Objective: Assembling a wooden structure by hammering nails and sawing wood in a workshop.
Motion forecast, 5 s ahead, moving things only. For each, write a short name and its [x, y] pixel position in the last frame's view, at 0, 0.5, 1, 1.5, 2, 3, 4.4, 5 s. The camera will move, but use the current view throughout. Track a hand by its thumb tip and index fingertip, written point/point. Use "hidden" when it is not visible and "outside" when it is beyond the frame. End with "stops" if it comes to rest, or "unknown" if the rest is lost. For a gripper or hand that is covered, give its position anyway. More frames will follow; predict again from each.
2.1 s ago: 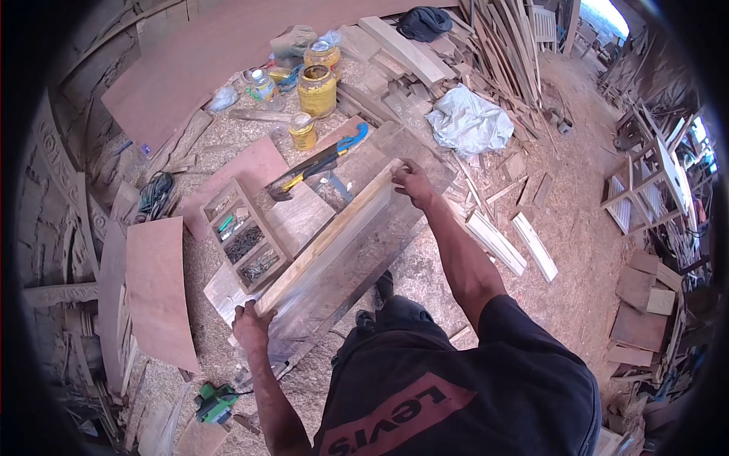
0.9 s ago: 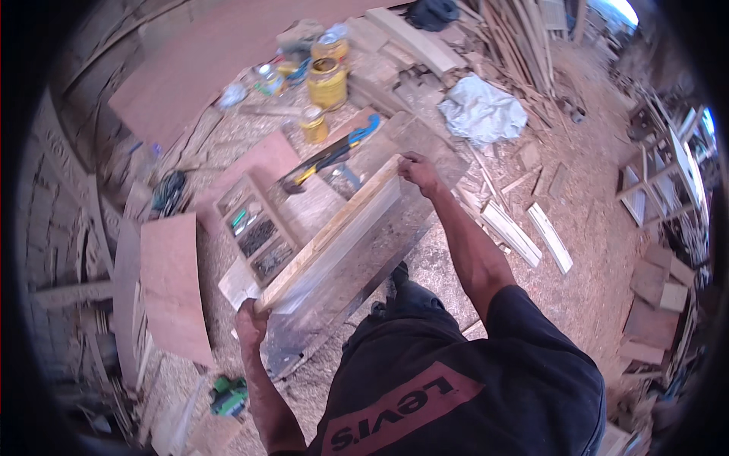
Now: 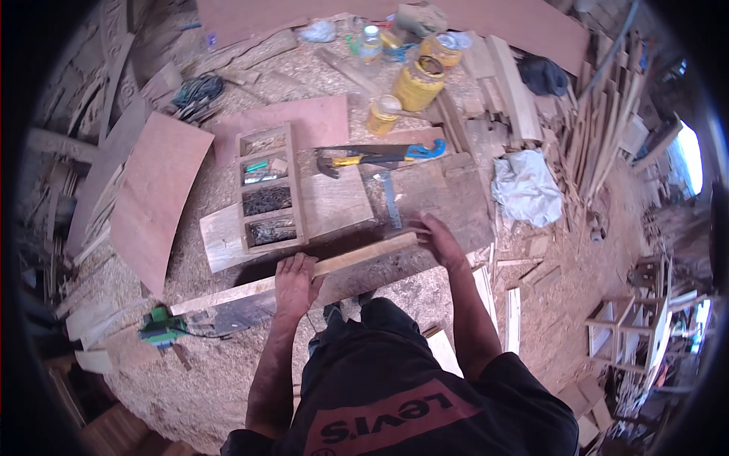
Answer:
wooden board with a long edge strip: [308, 272] [300, 289] [296, 283] [302, 272] [303, 271] [297, 260] stops
claw hammer with yellow and black handle: [351, 161] [350, 161] [354, 138] [431, 235] [432, 246] [427, 241] [423, 280] [421, 274]
small metal nail: hidden hidden hidden hidden hidden [344, 226] [370, 222] [371, 223]
left hand: [322, 275]/[315, 259] [328, 287]/[321, 266] [321, 278]/[314, 254] [329, 272]/[320, 248] [272, 201]/[269, 198] [349, 232]/[347, 231] [369, 222]/[366, 216] [376, 222]/[373, 216]
right hand: [420, 217]/[412, 214] [366, 168]/[350, 159] [363, 157]/[355, 142] [415, 236]/[419, 222] [427, 235]/[429, 222] [406, 229]/[406, 217] [419, 265]/[413, 236] [416, 261]/[412, 229]

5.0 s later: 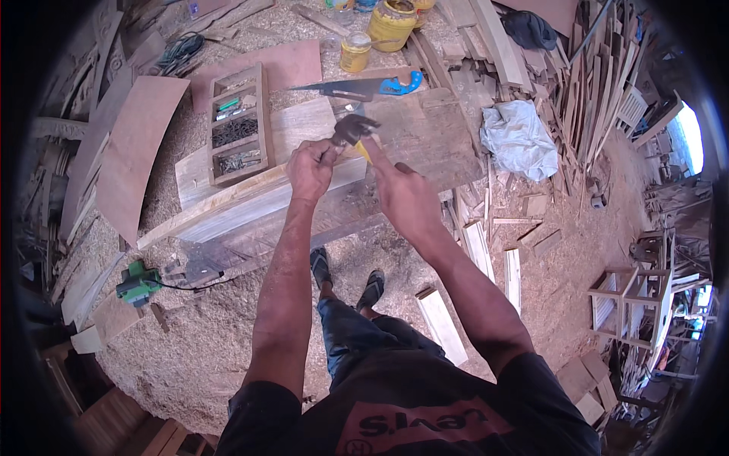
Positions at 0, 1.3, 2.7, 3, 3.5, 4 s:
claw hammer with yellow and black handle: [367, 153] [554, 68] [408, 90] [385, 173] [379, 177] [378, 173]
left hand: [341, 148]/[339, 144] [335, 166]/[319, 156] [331, 171]/[318, 161] [340, 170]/[328, 158] [342, 179]/[329, 167] [338, 168]/[325, 154]
right hand: [381, 176]/[371, 137] [482, 91]/[552, 43] [402, 123]/[408, 81] [386, 203]/[391, 171] [385, 197]/[385, 169] [382, 194]/[384, 165]

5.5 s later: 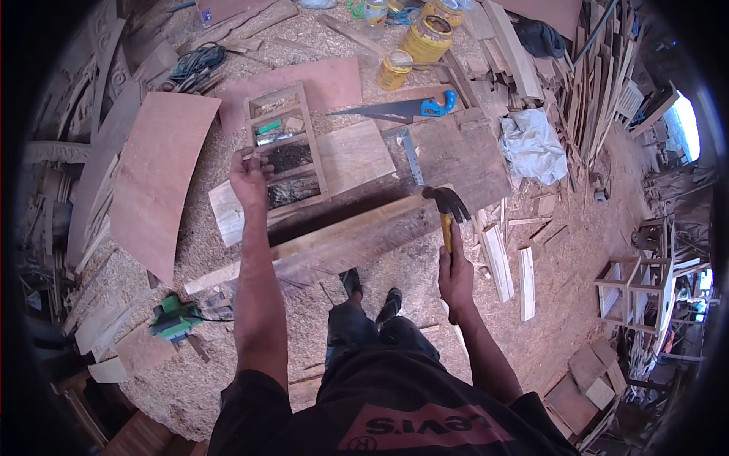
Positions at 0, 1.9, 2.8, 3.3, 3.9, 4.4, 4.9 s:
wooden board with a long edge strip: [319, 238] [315, 227] [312, 221] [308, 226] [306, 231] stops
claw hammer with yellow and black handle: [448, 231] [403, 221] [407, 220] [423, 214] [473, 176] [497, 180] [493, 197]
small metal nail: [253, 154] [355, 198] hidden hidden hidden hidden hidden
left hand: [257, 154]/[254, 146] [354, 210]/[353, 198] [324, 220]/[306, 202] [329, 221]/[306, 211] [333, 221]/[311, 213] [331, 223]/[309, 216] [331, 227]/[310, 218]
right hand: [443, 251]/[455, 223] [411, 252]/[412, 214] [416, 242]/[416, 209] [430, 243]/[441, 195] [456, 228]/[474, 172] [472, 228]/[507, 170] [467, 240]/[489, 185]

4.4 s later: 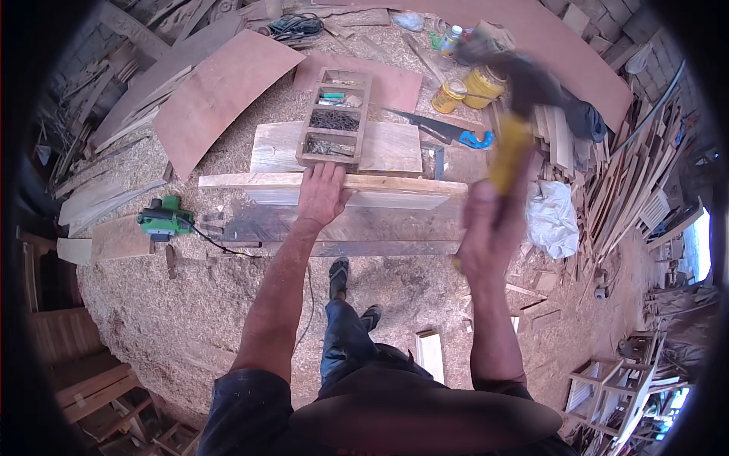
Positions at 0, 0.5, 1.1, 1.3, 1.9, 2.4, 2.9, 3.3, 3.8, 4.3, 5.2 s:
wooden board with a long edge strip: [333, 186] [335, 186] [341, 186] [344, 188] [361, 186] [385, 177] [385, 177] [385, 177] [385, 177] [385, 177] [377, 178]
claw hammer with yellow and black handle: [513, 148] [507, 159] [545, 254] [415, 207] [439, 230] [462, 237] [462, 221] [466, 215] [455, 211] [419, 176] [417, 192]
small metal nail: hidden hidden hidden hidden hidden hidden [314, 110] [323, 108] [369, 163] [374, 165] hidden
left hand: [356, 190]/[341, 175] [354, 193]/[341, 176] [356, 193]/[342, 178] [358, 189]/[343, 173] [379, 199]/[369, 184] [332, 131]/[330, 125] [316, 109]/[319, 106] [324, 110]/[321, 110] [367, 164]/[371, 164] [374, 168]/[373, 165] [365, 179]/[361, 163]
right hand: [484, 184]/[522, 145] [479, 192]/[505, 151] [478, 244]/[474, 220] [414, 230]/[422, 201] [433, 252]/[445, 223] [450, 257]/[468, 234] [452, 244]/[471, 220] [457, 236]/[476, 211] [445, 232]/[460, 212] [419, 210]/[436, 168] [419, 217]/[427, 183]

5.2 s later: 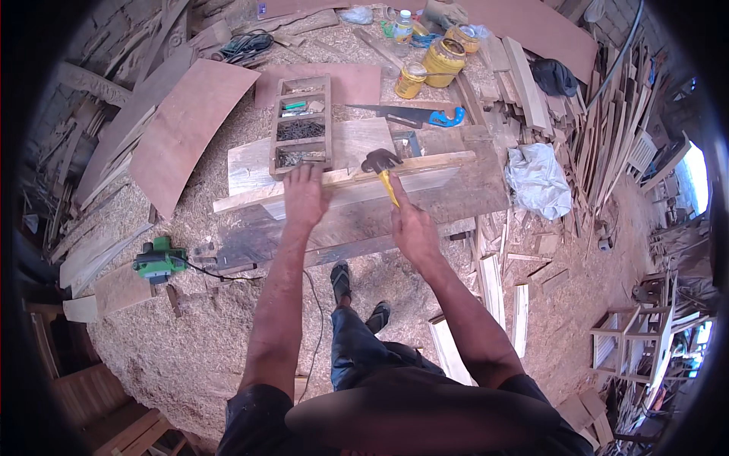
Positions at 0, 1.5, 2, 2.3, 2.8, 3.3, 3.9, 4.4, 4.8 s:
claw hammer with yellow and black handle: [388, 186] [443, 186] [416, 188] [426, 145] [518, 145] [431, 201] [434, 207] [432, 194] [429, 188]
small metal nail: hidden hidden hidden hidden hidden hidden hidden [275, 124] [243, 144]
left hand: [336, 184]/[328, 170] [335, 191]/[323, 176] [333, 190]/[322, 173] [325, 198]/[314, 182] [325, 194]/[313, 179] [326, 202]/[318, 179] [302, 137]/[300, 134] [276, 120]/[276, 117] [244, 147]/[243, 147]
right hand: [396, 209]/[396, 174] [409, 204]/[422, 166] [403, 207]/[415, 176] [407, 183]/[429, 137] [491, 182]/[527, 145] [431, 228]/[439, 197] [432, 233]/[443, 204] [432, 222]/[441, 190] [428, 215]/[439, 184]

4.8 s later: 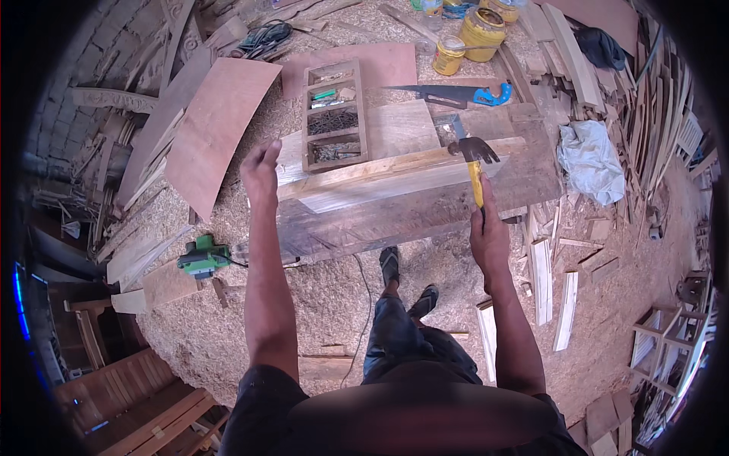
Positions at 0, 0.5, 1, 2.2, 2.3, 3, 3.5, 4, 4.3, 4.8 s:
wooden board with a long edge strip: [385, 174] [385, 174] [385, 174] [382, 174] [376, 175] [383, 171] [384, 174] [383, 179] [423, 174] [426, 177]
claw hammer with yellow and black handle: [476, 180] [478, 189] [370, 181] [390, 172] [373, 140] [462, 164] [401, 181] [389, 201] [449, 202] [460, 208]
small metal nail: [275, 141] [345, 165] [353, 163] hidden hidden hidden hidden hidden hidden hidden
left hand: [276, 144]/[275, 143] [345, 167]/[347, 169] [351, 167]/[352, 165] [335, 179]/[324, 161] [332, 185]/[319, 168] [340, 184]/[329, 166] [337, 189]/[324, 174] [328, 197]/[314, 181] [371, 188]/[368, 168] [329, 128]/[336, 121]
right hand: [475, 210]/[487, 176] [472, 213]/[478, 204] [388, 208]/[388, 159] [401, 197]/[390, 156] [385, 176]/[387, 116] [413, 199]/[422, 147] [406, 205]/[408, 164] [408, 234]/[400, 200] [452, 231]/[458, 199] [459, 236]/[468, 204]

